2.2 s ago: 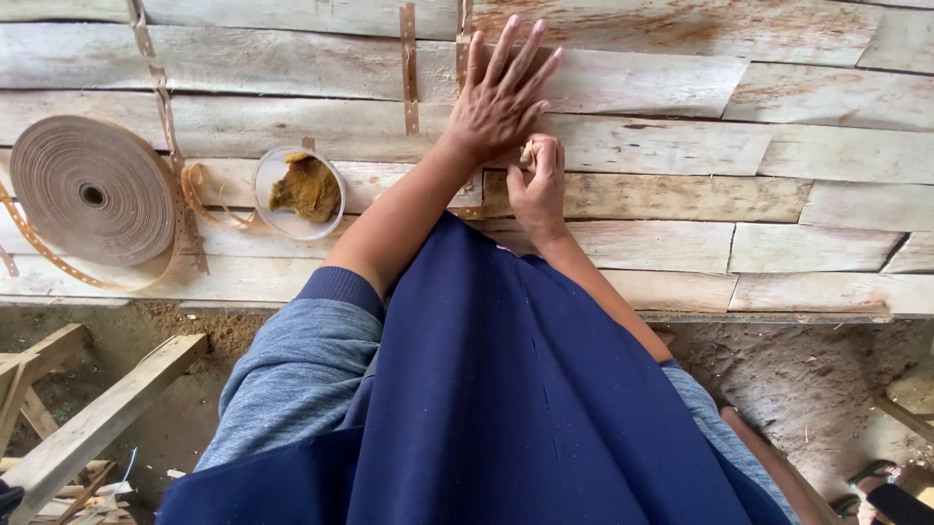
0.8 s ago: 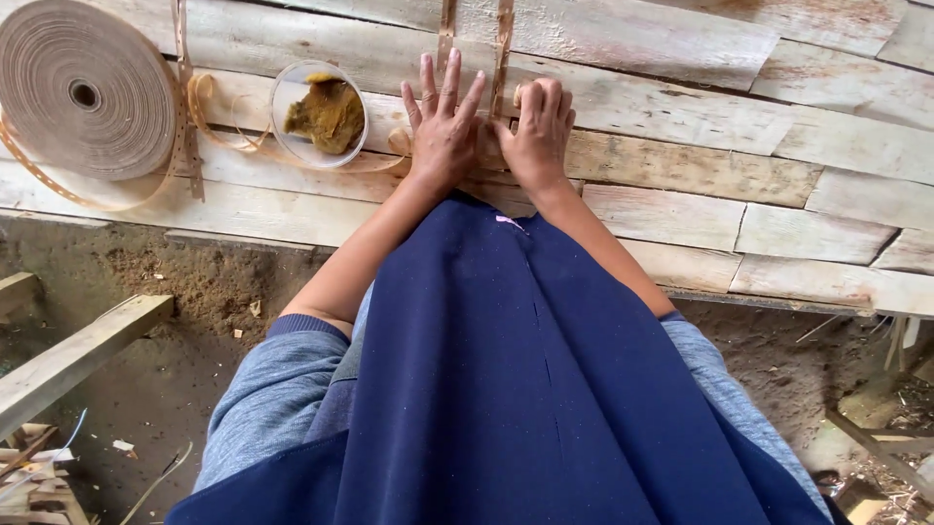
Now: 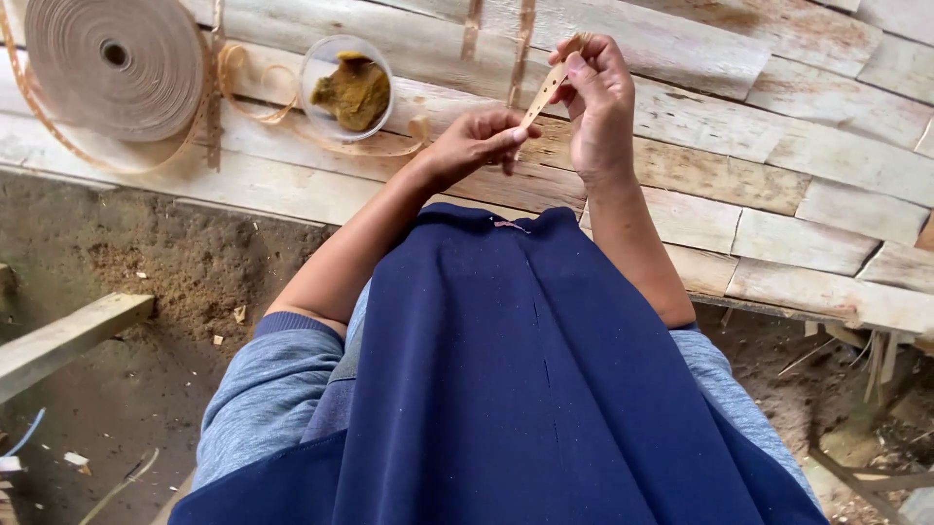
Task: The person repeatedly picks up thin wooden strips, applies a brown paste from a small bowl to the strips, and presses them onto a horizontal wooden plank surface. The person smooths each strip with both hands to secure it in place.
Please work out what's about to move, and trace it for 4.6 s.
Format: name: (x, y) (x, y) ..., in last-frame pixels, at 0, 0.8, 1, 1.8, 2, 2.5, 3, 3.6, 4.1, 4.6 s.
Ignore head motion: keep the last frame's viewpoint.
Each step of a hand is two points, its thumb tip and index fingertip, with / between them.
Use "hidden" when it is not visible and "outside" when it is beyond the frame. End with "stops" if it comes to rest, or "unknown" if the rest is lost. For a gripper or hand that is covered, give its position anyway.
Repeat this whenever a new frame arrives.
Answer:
perforated brown paper tape strip: (544, 93) (326, 73) (321, 60) (236, 77) (409, 150) (532, 163) (530, 153) (528, 145) (530, 150) (525, 166)
left hand: (525, 135)/(540, 133) (302, 121)/(309, 148) (303, 118)/(305, 148) (268, 139)/(296, 132) (402, 187)/(425, 143) (522, 136)/(523, 134) (529, 100)/(540, 104) (530, 96)/(523, 96) (532, 118)/(545, 103) (533, 136)/(540, 104)
right hand: (567, 62)/(565, 55) outside (330, 116)/(295, 78) (323, 103)/(308, 122) (419, 107)/(398, 102) (525, 196)/(514, 209) (522, 191)/(513, 203) (517, 180)/(509, 194) (516, 182)/(508, 195) (513, 181)/(507, 202)

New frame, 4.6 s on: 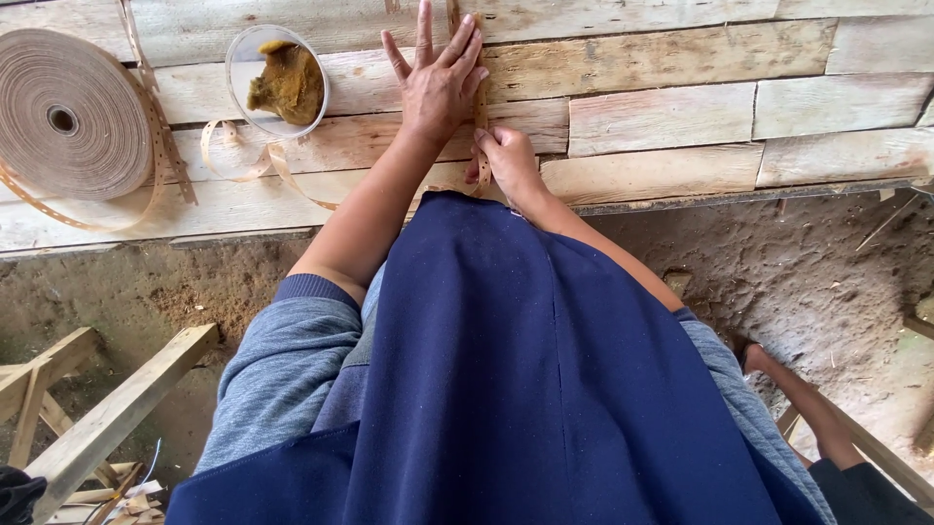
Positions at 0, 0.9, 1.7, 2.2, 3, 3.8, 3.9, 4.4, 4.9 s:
perforated brown paper tape strip: (482, 108) (476, 99) (462, 155) (447, 160) (471, 158) (463, 189) (468, 197) (433, 118) (250, 78)
left hand: (485, 71)/(482, 32) (492, 124)/(477, 32) (487, 131)/(458, 23) (484, 128)/(459, 27) (487, 131)/(473, 30) (476, 83)/(474, 30) (469, 89)/(473, 40) (416, 174)/(424, 179) (218, 150)/(243, 178)
right hand: (474, 129)/(474, 153) (473, 132)/(471, 154) (479, 72)/(526, 45) (467, 31)/(507, 21) (475, 62)/(510, 31) (469, 138)/(504, 111) (488, 122)/(501, 116) (461, 66)/(456, 60) outside

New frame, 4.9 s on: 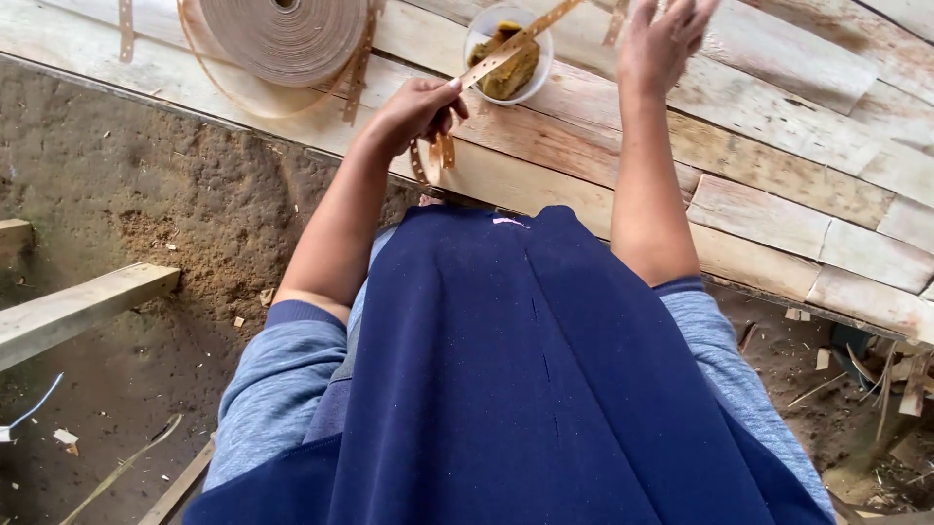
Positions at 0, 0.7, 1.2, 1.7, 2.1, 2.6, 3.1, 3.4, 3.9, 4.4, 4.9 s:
perforated brown paper tape strip: (514, 47) (467, 56) (612, 120) (749, 194) (709, 211) (699, 203) (701, 199) (711, 203) (695, 224) (686, 228) (698, 234)
left hand: (463, 89)/(466, 121) (464, 21)/(465, 76) (584, 164)/(610, 158) (734, 192)/(727, 176) (712, 182)/(718, 179) (709, 164)/(698, 158) (702, 166)/(703, 158) (720, 171)/(730, 165) (705, 198)/(720, 168) (693, 214)/(722, 169) (693, 239)/(726, 170)
right hand: outside (475, 114)/(479, 53) (651, 89)/(576, 94) (743, 222)/(726, 227) (714, 236)/(704, 247) (703, 225)/(697, 238) (700, 220)/(694, 232) (700, 221)/(694, 234) (697, 228)/(691, 243) (679, 229)/(692, 251) (694, 238)/(704, 258)

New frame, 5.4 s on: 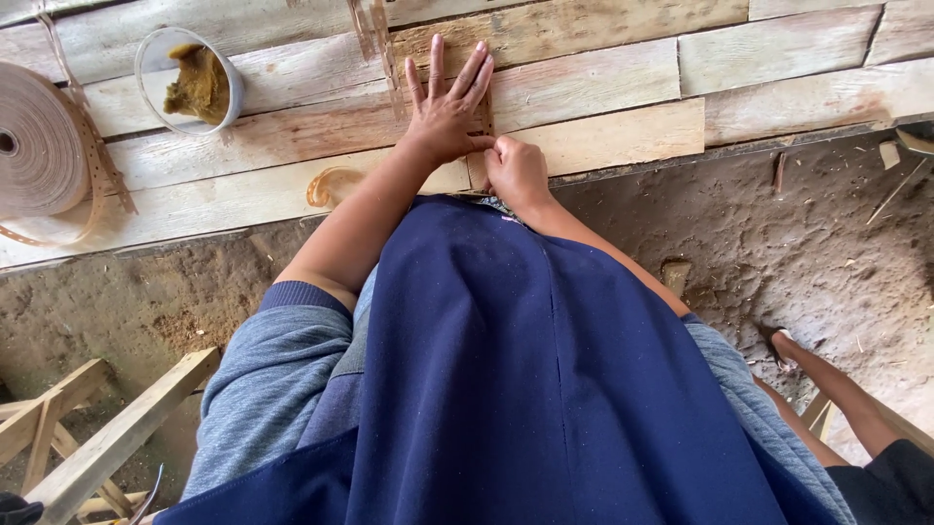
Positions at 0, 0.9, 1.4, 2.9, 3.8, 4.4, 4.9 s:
perforated brown paper tape strip: (489, 143) (470, 168) (498, 142) (449, 180) (538, 168) (599, 113) (380, 114)
left hand: (504, 147)/(491, 57) (485, 143)/(478, 47) (490, 145)/(477, 49) (505, 64)/(510, 19) (579, 80)/(589, 33) (586, 109)/(591, 107) (407, 169)/(382, 130)
right hand: (490, 150)/(485, 165) (499, 87)/(520, 62) (482, 51)/(527, 29) (520, 150)/(547, 139) (581, 131)/(593, 135) (613, 100)/(624, 84) (419, 46)/(424, 33)

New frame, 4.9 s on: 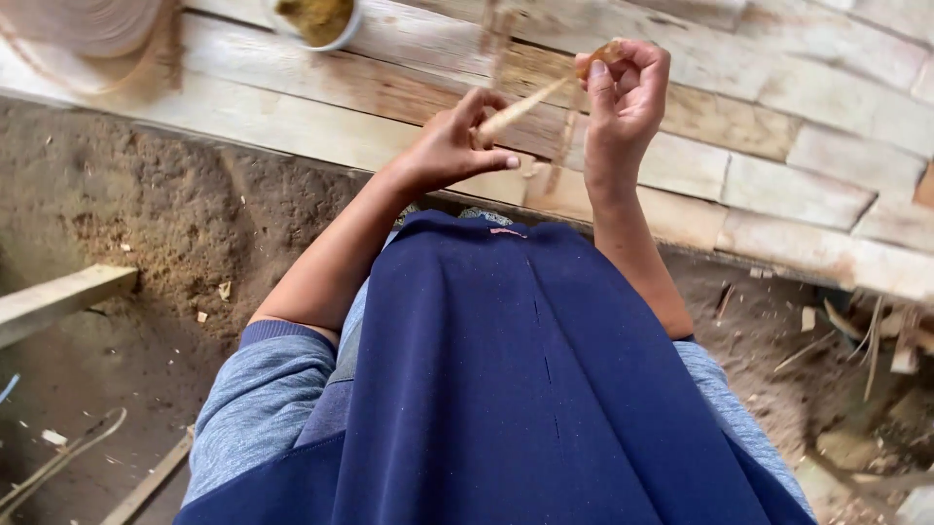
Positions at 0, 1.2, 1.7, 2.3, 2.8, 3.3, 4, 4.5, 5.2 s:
perforated brown paper tape strip: (528, 102) outside (370, 62) (583, 223) (580, 208) (531, 174) (515, 193) (517, 192) (524, 196)
left hand: (519, 160)/(508, 118) outside (359, 124)/(367, 73) (505, 205)/(501, 204) (475, 163)/(492, 131) (507, 181)/(514, 171) (492, 179)/(478, 137) (480, 193)/(465, 167) (502, 211)/(515, 194)
right hand: (605, 62)/(617, 54) (294, 62)/outside outside/(369, 8) (611, 144)/(614, 147) (574, 180)/(568, 182) (542, 185)/(547, 198) (527, 201)/(535, 215) stops

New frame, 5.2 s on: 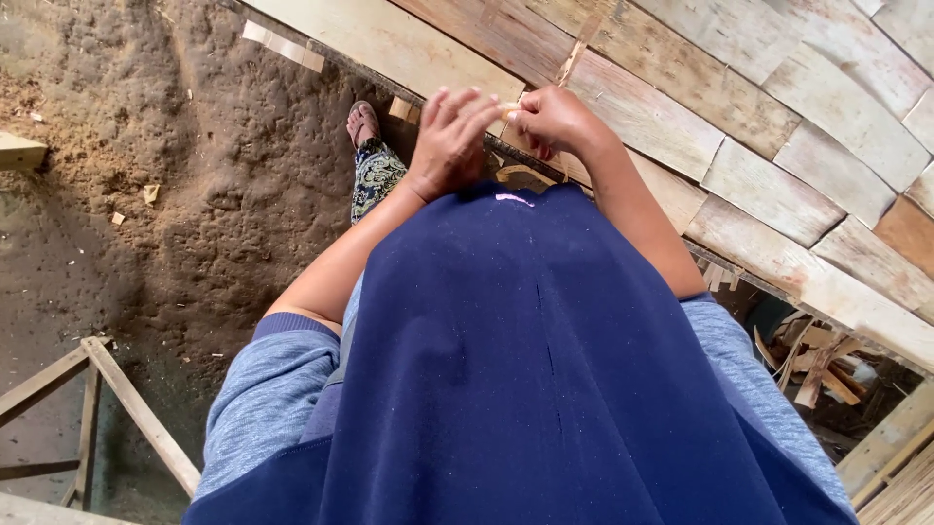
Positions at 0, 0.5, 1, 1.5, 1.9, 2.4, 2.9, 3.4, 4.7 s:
perforated brown paper tape strip: (508, 111) (507, 112) (516, 108) (524, 109) (525, 112) (562, 169) (552, 177) (549, 175) (502, 67)
left hand: (478, 125)/(498, 105) (476, 131)/(492, 125) (503, 136)/(512, 109) (518, 147)/(520, 104) (515, 148)/(520, 105) (515, 145)/(521, 103) (514, 144)/(516, 104) (488, 110)/(478, 98) (499, 62)/(496, 38)
right hand: (508, 117)/(518, 136) (509, 115)/(521, 135) (521, 112)/(536, 132) (543, 115)/(542, 130) (532, 107)/(537, 131) (588, 85)/(573, 106) (527, 113)/(556, 109) (547, 114)/(556, 110) (505, 92)/(502, 85)

